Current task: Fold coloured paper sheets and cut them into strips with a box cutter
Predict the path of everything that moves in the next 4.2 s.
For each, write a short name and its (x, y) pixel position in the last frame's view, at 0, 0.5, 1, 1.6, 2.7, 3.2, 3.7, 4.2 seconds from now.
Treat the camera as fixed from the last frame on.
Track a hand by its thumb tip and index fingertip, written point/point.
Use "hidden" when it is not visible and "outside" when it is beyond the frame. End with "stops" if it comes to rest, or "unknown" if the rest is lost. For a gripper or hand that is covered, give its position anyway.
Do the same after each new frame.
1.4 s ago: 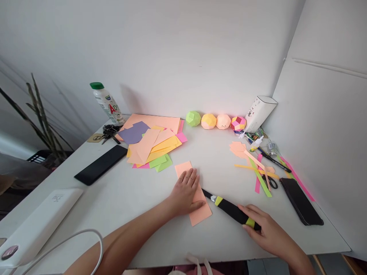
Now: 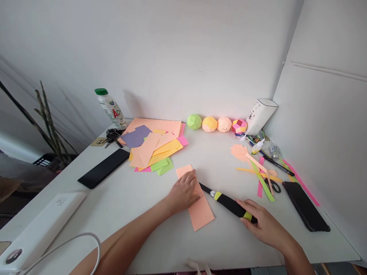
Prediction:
black and lime-green box cutter: (231, 205) (221, 198) (224, 196) (217, 188) (216, 182) (214, 181) (216, 180) (242, 168)
left hand: (202, 195)/(197, 180) (198, 193)/(194, 173) stops
right hand: (242, 215)/(233, 198) (232, 208)/(224, 192) (233, 204)/(226, 190) (229, 198)/(221, 184) (226, 190)/(219, 178) (225, 190)/(218, 177) (226, 190)/(220, 177) (247, 176)/(246, 168)

